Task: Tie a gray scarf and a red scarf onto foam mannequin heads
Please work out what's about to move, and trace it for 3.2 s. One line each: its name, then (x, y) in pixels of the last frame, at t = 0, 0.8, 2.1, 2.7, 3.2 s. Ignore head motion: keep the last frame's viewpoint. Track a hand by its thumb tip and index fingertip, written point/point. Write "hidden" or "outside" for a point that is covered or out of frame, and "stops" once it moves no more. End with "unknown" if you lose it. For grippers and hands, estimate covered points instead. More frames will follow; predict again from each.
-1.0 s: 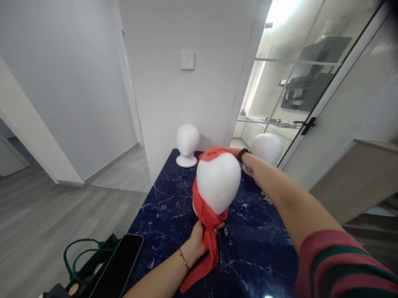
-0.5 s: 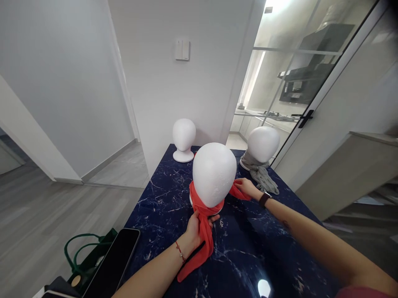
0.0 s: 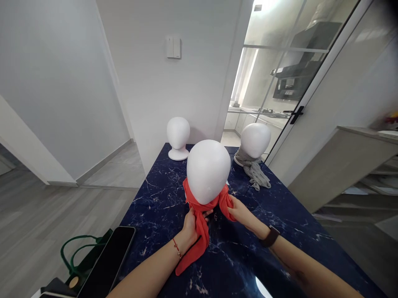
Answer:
left hand: (198, 205)/(206, 204) (201, 205)/(207, 203) (196, 212)/(199, 215) (205, 216)/(203, 218) (199, 223)/(200, 214)
right hand: (223, 205)/(220, 197) (232, 208)/(238, 215) (202, 218)/(199, 221) (202, 224)/(200, 218) (206, 213)/(207, 217)

